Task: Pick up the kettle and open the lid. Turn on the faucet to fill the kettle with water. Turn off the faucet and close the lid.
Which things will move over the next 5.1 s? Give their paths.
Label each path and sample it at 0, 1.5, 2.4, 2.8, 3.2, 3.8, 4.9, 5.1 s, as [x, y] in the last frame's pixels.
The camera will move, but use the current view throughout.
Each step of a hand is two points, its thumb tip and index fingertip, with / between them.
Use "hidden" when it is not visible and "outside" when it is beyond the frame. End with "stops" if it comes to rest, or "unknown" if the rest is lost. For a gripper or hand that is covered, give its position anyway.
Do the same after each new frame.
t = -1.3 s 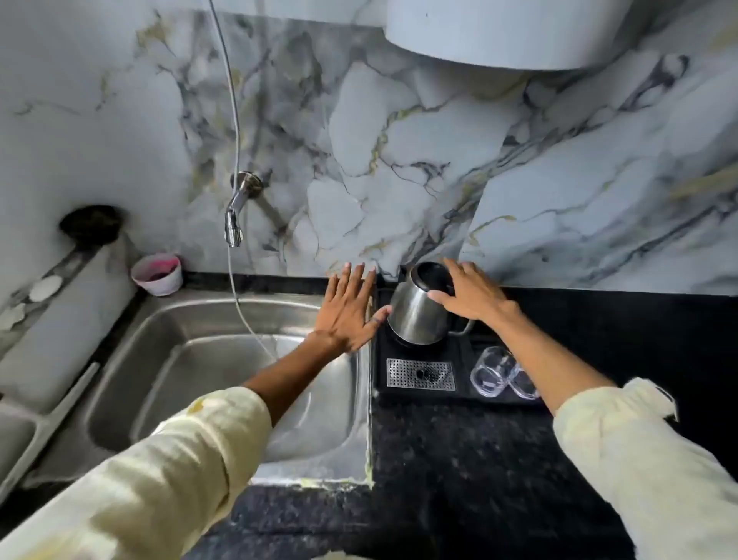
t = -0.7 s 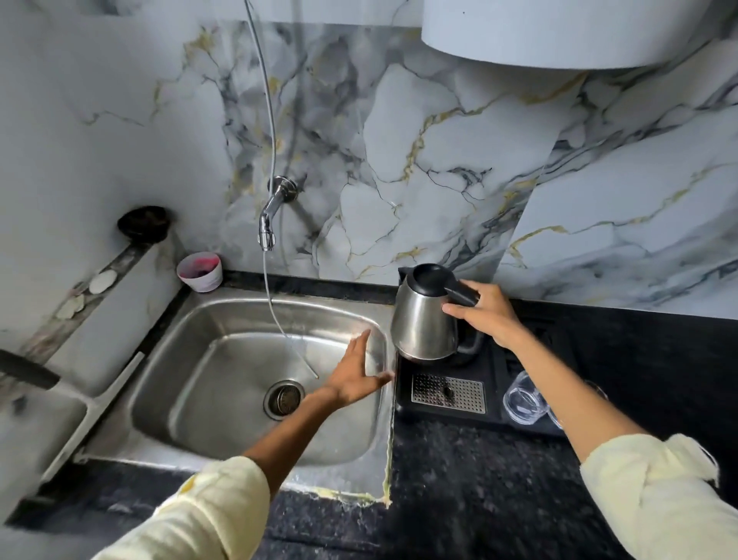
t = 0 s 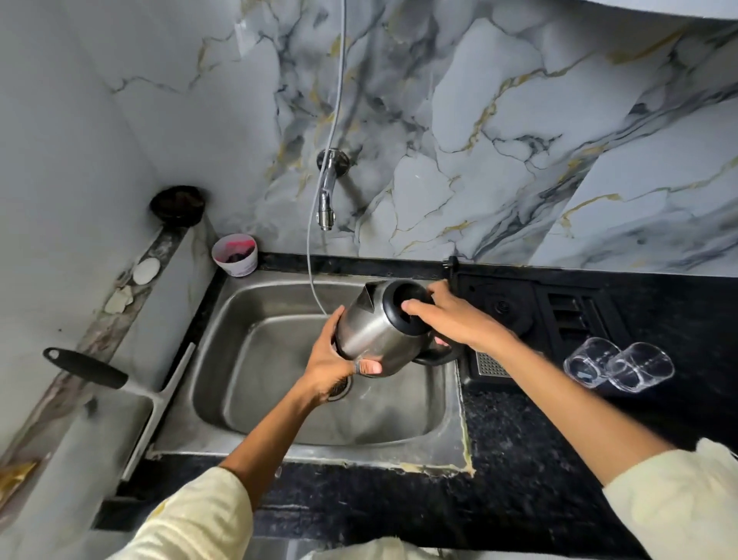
steel kettle with black lid: [383, 329] [339, 263] [328, 262] [326, 264] [324, 263] [325, 260] [347, 288] [348, 308]
left hand: [381, 374]/[349, 311] [338, 211]/[320, 221] [303, 246]/[317, 216] [304, 248]/[317, 216] [305, 250]/[318, 217] [334, 217]/[325, 218] [332, 302]/[295, 273] [338, 349]/[327, 299]
right hand: [404, 300]/[418, 293] [365, 274]/[359, 239] [350, 290]/[356, 252] [347, 290]/[354, 252] [349, 289]/[352, 248] [347, 279]/[347, 237] [380, 304]/[368, 260] [390, 314]/[367, 267]

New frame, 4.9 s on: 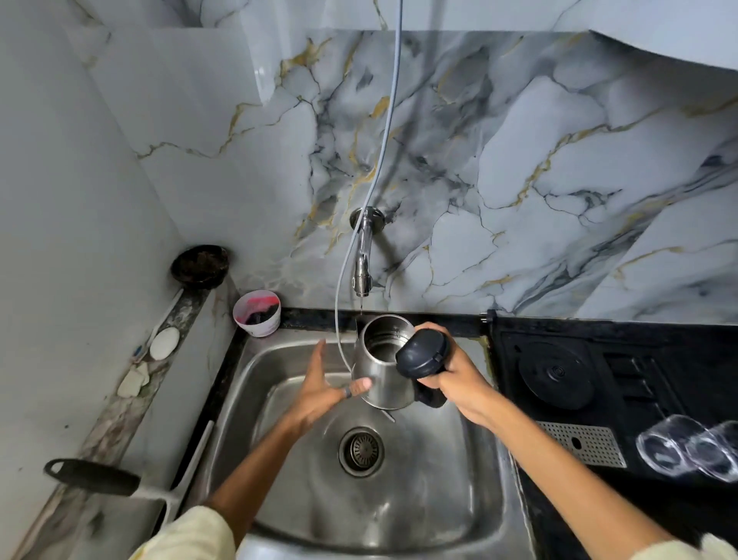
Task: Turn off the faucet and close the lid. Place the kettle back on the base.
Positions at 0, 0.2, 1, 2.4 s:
steel kettle with black lid: [389, 365] [394, 395] [425, 410] [587, 364]
left hand: [374, 384]/[326, 343] [385, 446]/[364, 374] [425, 466]/[384, 378] [561, 388]/[533, 340]
right hand: [428, 384]/[413, 335] [449, 409]/[419, 352] [437, 387]/[453, 359] [624, 359]/[619, 328]

